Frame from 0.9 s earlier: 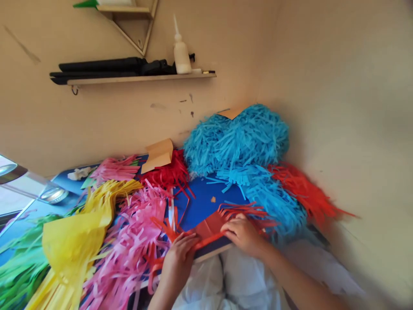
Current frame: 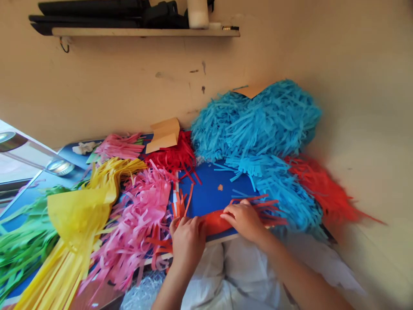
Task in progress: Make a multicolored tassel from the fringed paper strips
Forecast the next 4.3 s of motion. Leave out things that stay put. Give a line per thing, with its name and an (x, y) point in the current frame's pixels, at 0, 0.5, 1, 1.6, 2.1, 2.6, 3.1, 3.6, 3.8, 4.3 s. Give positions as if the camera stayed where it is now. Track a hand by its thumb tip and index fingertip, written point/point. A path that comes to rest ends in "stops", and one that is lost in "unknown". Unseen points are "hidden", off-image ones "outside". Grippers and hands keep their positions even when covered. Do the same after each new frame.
orange fringed paper sheet: (214, 222) (214, 222) (220, 219) (214, 218) (212, 215) stops
left hand: (203, 221)/(204, 225) (201, 219)/(202, 221) (208, 227)/(210, 231) (202, 228)/(208, 227) (199, 216)/(199, 224) (198, 213)/(197, 219) (205, 218)/(209, 220) (199, 216)/(204, 219) (199, 214)/(201, 218) (199, 212)/(199, 217)
right hand: (221, 214)/(225, 216) (221, 212)/(224, 213) (232, 210)/(228, 208) (228, 226)/(225, 219) (226, 210)/(230, 214) (232, 207)/(232, 209) (221, 212)/(224, 217) (223, 211)/(223, 215) (228, 207)/(232, 211) (228, 206)/(234, 208)

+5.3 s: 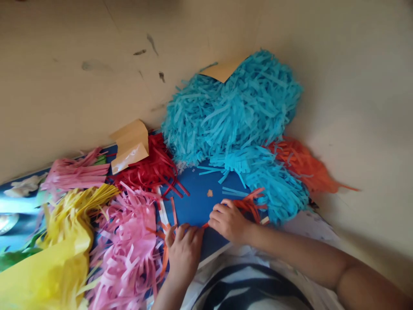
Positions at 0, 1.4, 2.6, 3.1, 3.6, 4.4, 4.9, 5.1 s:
orange fringed paper sheet: (206, 226) (206, 224) (192, 261) (183, 267) (186, 269) (190, 249) (194, 243) (196, 241)
left hand: (199, 231)/(205, 229) (203, 227)/(207, 232) (190, 245)/(196, 242) (173, 236)/(180, 237) (175, 234)/(183, 234) (189, 241)/(194, 238) (190, 242)/(197, 239) (193, 243)/(198, 241)
right hand: (212, 221)/(214, 225) (209, 221)/(213, 223) (191, 235)/(198, 238) (194, 173)/(192, 174) (185, 192)/(183, 193) (194, 230)/(200, 228) (198, 234)/(203, 234) (198, 233)/(201, 237)

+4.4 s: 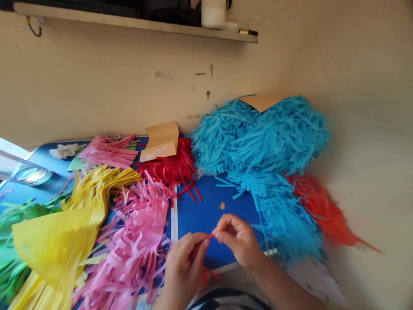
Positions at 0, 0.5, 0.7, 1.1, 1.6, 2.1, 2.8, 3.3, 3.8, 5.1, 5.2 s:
orange fringed paper sheet: (206, 250) (211, 245) (213, 244) (214, 246) (216, 244) (219, 248) (211, 263) (217, 267) (215, 258) (231, 278) (234, 278)
left hand: (206, 242)/(210, 241) (208, 243)/(214, 243) (210, 245)/(214, 245) (210, 245)/(214, 247) (211, 248)/(215, 250) (218, 247)/(219, 250) (216, 246)/(215, 251) (221, 244)/(220, 244) (218, 245)/(222, 247) (236, 258)/(229, 262) (240, 259)/(227, 264)
right hand: (215, 233)/(219, 233) (216, 238)/(220, 239) (217, 237)/(219, 241) (218, 241)/(221, 245) (220, 241)/(219, 236) (221, 242)/(221, 250) (223, 244)/(220, 244) (226, 239)/(226, 245) (228, 242)/(224, 245) (261, 274)/(257, 276) (262, 278)/(258, 279)

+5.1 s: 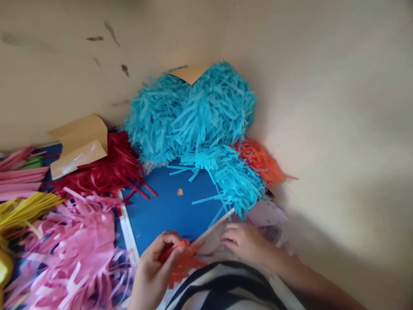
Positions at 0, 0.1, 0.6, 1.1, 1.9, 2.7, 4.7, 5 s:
orange fringed paper sheet: (182, 261) (184, 260) (180, 262) (192, 272) (177, 263) (170, 258) hidden (207, 246)
thin white string: hidden hidden hidden (224, 226) (179, 234) (175, 244) hidden hidden
left hand: (185, 240)/(182, 246) (188, 239)/(179, 249) (181, 247)/(178, 248) (205, 243)/(202, 253) (170, 241)/(170, 239) (178, 244)/(171, 244) (218, 247)/(224, 242) (216, 194)/(222, 192)
right hand: (221, 238)/(218, 241) (227, 239)/(225, 241) (227, 242)/(227, 247) (249, 199)/(240, 208) (182, 239)/(192, 251) (185, 245)/(180, 243) (222, 179)/(220, 180) (221, 180)/(220, 182)

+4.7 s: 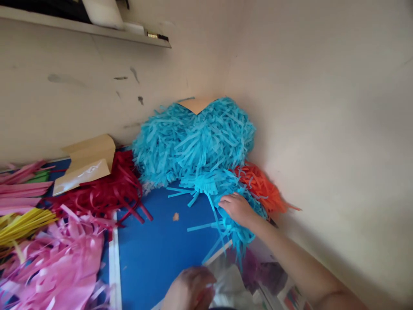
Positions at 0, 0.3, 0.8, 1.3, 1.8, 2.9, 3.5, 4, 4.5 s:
blue fringed paper sheet: (236, 217) (234, 221) (231, 215) (232, 211) (235, 203) (228, 207) (232, 211) (239, 207) (273, 161)
left hand: (212, 290)/(220, 285) (214, 223)/(220, 220) (215, 210)/(218, 207) (219, 208)/(222, 208) (224, 203)/(227, 205) (226, 204)/(224, 209) (233, 202)/(231, 205) (231, 212)/(232, 205) (245, 221)/(232, 207)
right hand: (221, 205)/(219, 206) (221, 206)/(219, 208) (224, 200)/(220, 203) (229, 195)/(226, 196) (246, 181)/(245, 180) (229, 204)/(225, 202) (229, 208)/(228, 201) (242, 193)/(239, 193) (295, 133)/(290, 131)

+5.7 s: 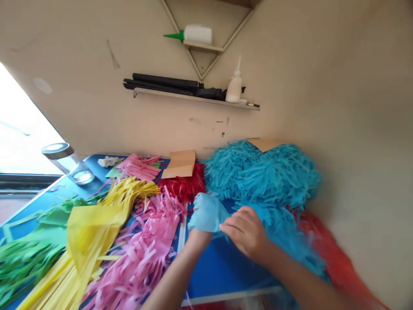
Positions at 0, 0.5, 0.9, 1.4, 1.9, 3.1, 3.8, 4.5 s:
blue fringed paper sheet: (209, 214) (204, 230) (199, 227) (212, 244) (216, 242) (220, 239) (217, 236) (215, 236)
right hand: (227, 227)/(219, 226) (211, 241)/(204, 238) unknown

